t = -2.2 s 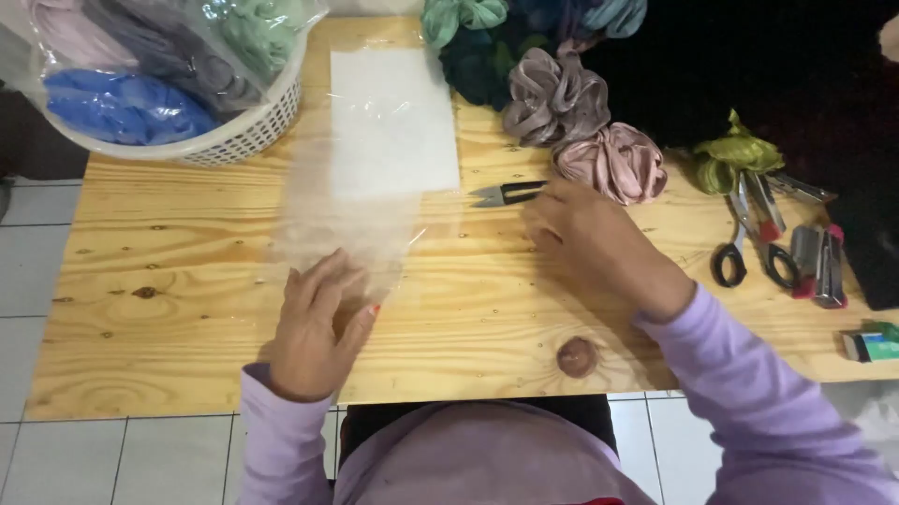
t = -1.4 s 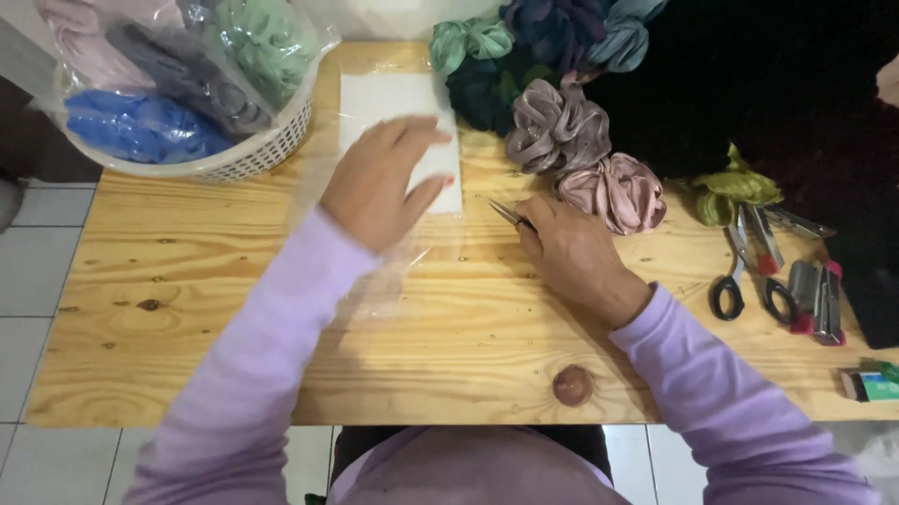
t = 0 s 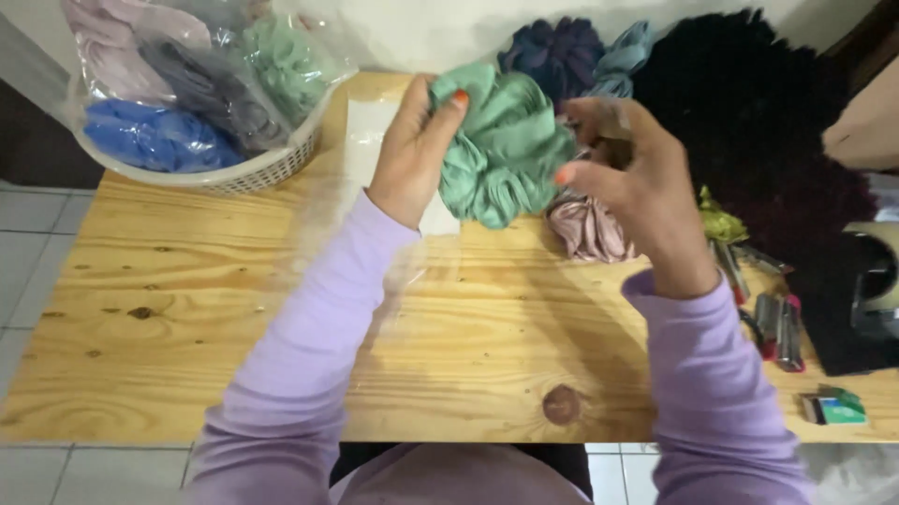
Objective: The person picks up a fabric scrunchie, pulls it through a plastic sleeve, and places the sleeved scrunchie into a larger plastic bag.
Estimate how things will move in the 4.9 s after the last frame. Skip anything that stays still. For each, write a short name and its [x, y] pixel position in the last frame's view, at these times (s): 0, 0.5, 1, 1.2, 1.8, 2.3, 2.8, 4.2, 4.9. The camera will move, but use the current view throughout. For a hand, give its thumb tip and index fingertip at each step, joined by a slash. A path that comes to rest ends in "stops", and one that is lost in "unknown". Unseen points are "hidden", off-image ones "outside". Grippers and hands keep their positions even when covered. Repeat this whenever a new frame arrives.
mint green satin scrunchie: [501, 144] [505, 135] [465, 126] [471, 119] [473, 101] [481, 108] [486, 111] [492, 100] [493, 103]
small black-handled thread snips: [612, 137] [601, 93] [616, 74] [609, 96] [533, 138] [528, 151] stops
left hand: [460, 97]/[459, 104] [474, 117]/[470, 97] [437, 90]/[510, 149] [495, 132]/[496, 111] [505, 135]/[506, 86] [486, 154]/[501, 81] [487, 161]/[510, 87] [498, 160]/[505, 109] [493, 159]/[508, 74]
right hand: [553, 170]/[572, 110] [536, 104]/[547, 99] [573, 82]/[572, 75] [633, 60]/[566, 91] [557, 143]/[516, 116] [543, 157]/[512, 117] [540, 161]/[514, 131] [544, 163]/[519, 134] [543, 161]/[518, 138]

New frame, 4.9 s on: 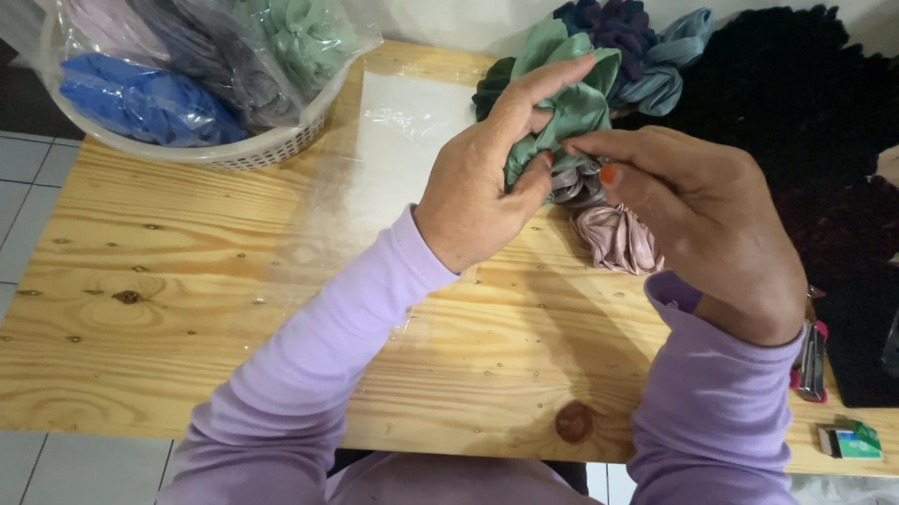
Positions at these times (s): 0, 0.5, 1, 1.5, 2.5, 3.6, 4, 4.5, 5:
mint green satin scrunchie: [565, 104] [564, 112] [566, 119] [566, 121] [568, 123] [567, 118] [556, 119] [547, 130] [555, 104]
small black-handled thread snips: [591, 164] [611, 149] [609, 155] [619, 136] [621, 136] [621, 136] [620, 137] [622, 140] [631, 133]
left hand: [539, 161]/[581, 66] [552, 162]/[557, 126] [566, 140]/[537, 143] [541, 151]/[560, 105] [534, 156]/[582, 93] [570, 148]/[531, 169] [550, 142]/[537, 36] [524, 93]/[508, 137] [545, 161]/[527, 143]
right hand: [606, 173]/[577, 141] [622, 162]/[592, 114] [624, 164]/[591, 124] [636, 145]/[602, 110] [639, 146]/[611, 114] [636, 143]/[605, 117] [639, 145]/[603, 120] [644, 149]/[610, 124] [622, 157]/[612, 112]

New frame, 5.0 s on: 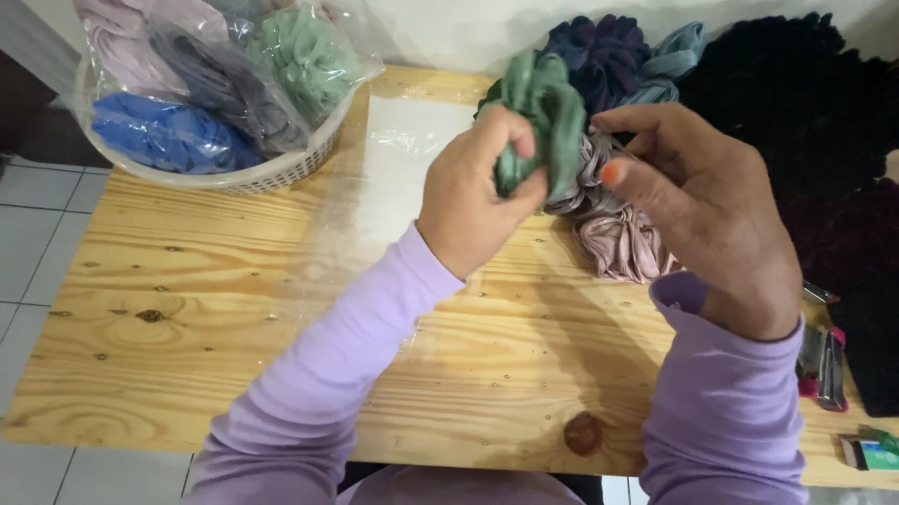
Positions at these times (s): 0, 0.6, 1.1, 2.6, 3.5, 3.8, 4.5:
mint green satin scrunchie: [545, 123] [578, 136] [560, 149] [553, 140] [553, 159] [558, 146] [553, 150]
small black-handled thread snips: [618, 149] [635, 158] [605, 199] [585, 177] [605, 166] [627, 167] [592, 167]
left hand: [539, 177]/[520, 161] [556, 158]/[525, 151] [550, 156]/[549, 92] [533, 174]/[540, 115] [533, 179]/[548, 123] [512, 173]/[528, 175] [535, 170]/[520, 146]
right hand: [609, 172]/[601, 129] [586, 158]/[598, 156] [556, 207]/[551, 180] [593, 187]/[568, 149] [614, 171]/[584, 141] [650, 172]/[603, 136] [608, 174]/[573, 147]

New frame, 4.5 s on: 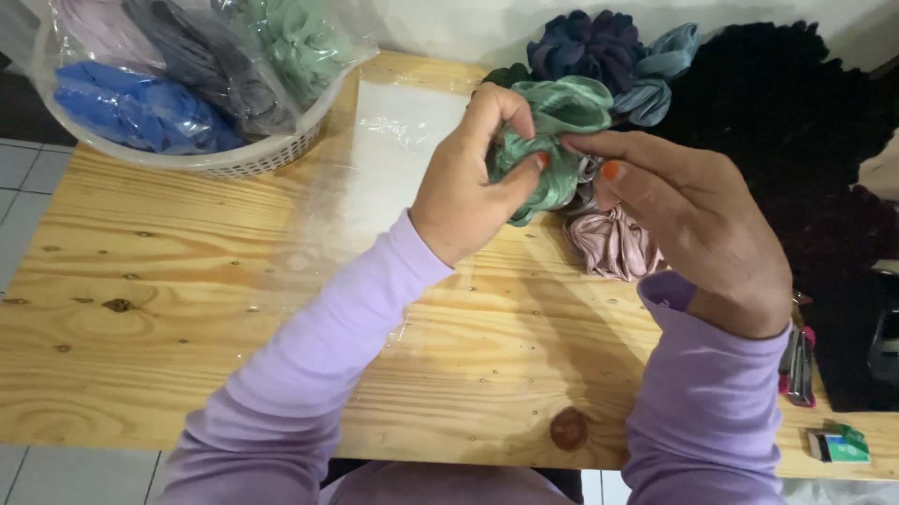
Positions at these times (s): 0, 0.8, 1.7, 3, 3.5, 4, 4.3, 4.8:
mint green satin scrunchie: [553, 143] [545, 127] [548, 85] [559, 88] [566, 88] [573, 95] [562, 88] [556, 103]
small black-handled thread snips: [593, 161] [603, 146] [602, 92] [622, 108] [613, 108] [615, 101] [610, 112] [615, 114]
left hand: [534, 162]/[521, 137] [516, 168]/[536, 156] [527, 93]/[533, 23] [581, 90]/[527, 85] [537, 101]/[519, 76] [537, 121]/[567, 95] [562, 75]/[525, 82] [526, 100]/[562, 40]
right hand: [611, 169]/[574, 140] [616, 149]/[585, 125] [614, 91]/[582, 75] [638, 114]/[599, 85] [630, 119]/[591, 88] [632, 106]/[597, 74] [628, 119]/[591, 97] [636, 116]/[594, 98]

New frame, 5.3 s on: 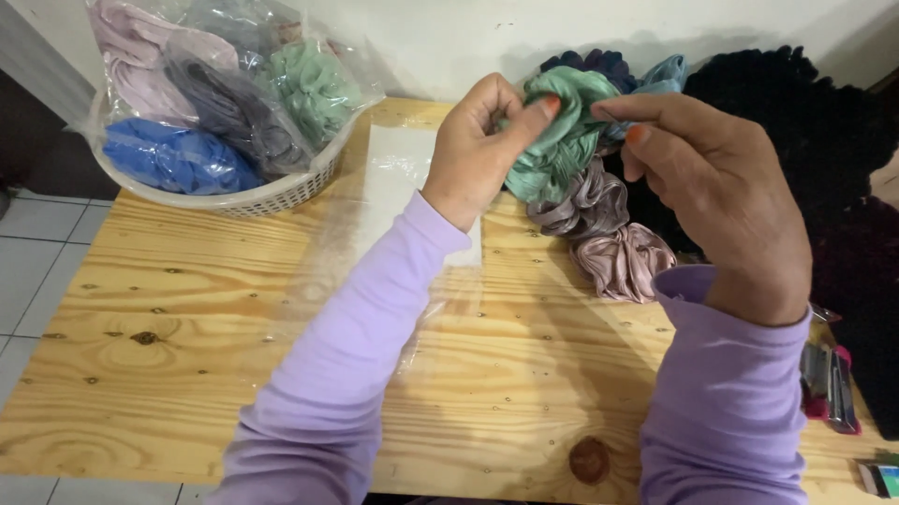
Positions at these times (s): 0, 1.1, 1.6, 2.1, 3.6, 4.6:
mint green satin scrunchie: [559, 133] [567, 105] [560, 123] [564, 116] [549, 138] [542, 113]
small black-handled thread snips: [622, 128] [600, 130] [589, 134] [618, 117] [591, 126] [583, 136]
left hand: [553, 110]/[515, 132] [536, 122]/[557, 113] [536, 141]/[542, 71] [521, 134]/[527, 111] [546, 113]/[536, 116] [529, 107]/[496, 74]
right hand: [636, 132]/[599, 110] [615, 136]/[579, 107] [605, 137]/[570, 122] [635, 117]/[605, 98] [606, 130]/[572, 103] [599, 141]/[565, 120]

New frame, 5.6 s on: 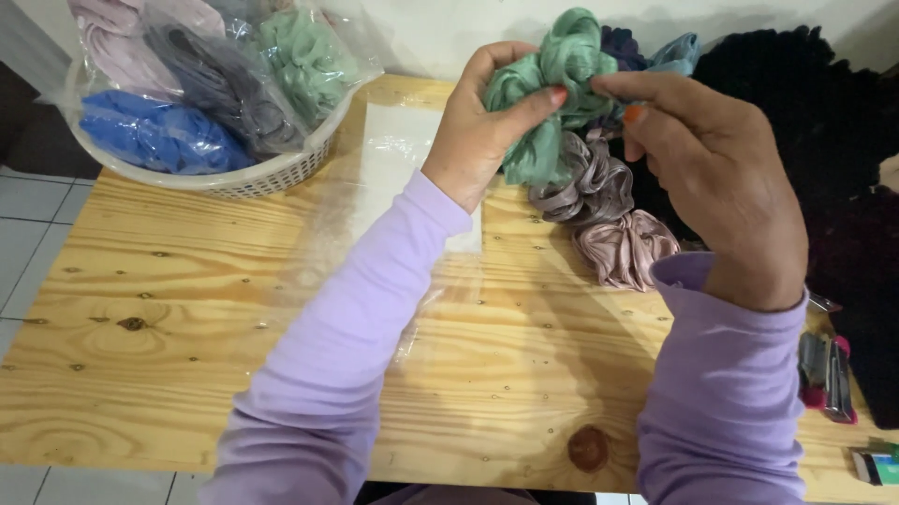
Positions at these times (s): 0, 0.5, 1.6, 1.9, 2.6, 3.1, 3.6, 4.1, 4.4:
mint green satin scrunchie: [551, 98] [560, 110] [556, 114] [552, 112] [544, 118] [566, 89] [552, 115] [550, 118] [549, 108]
small black-handled thread snips: [620, 108] [617, 108] [632, 97] [626, 105] [614, 103] [646, 95] [649, 86] [608, 101] [593, 118]
left hand: [561, 95]/[536, 61] [550, 99]/[556, 102] [549, 106]/[528, 61] [525, 106]/[533, 91] [536, 99]/[546, 57] [540, 123]/[555, 56] [527, 104]/[534, 51] [543, 81]/[535, 81] [540, 73]/[544, 57]
right hand: [638, 109]/[599, 83] [636, 112]/[599, 89] [651, 97]/[610, 78] [644, 104]/[602, 88] [637, 103]/[599, 85] [666, 97]/[624, 72] [667, 92]/[626, 65] [630, 103]/[595, 86] [616, 122]/[578, 105]

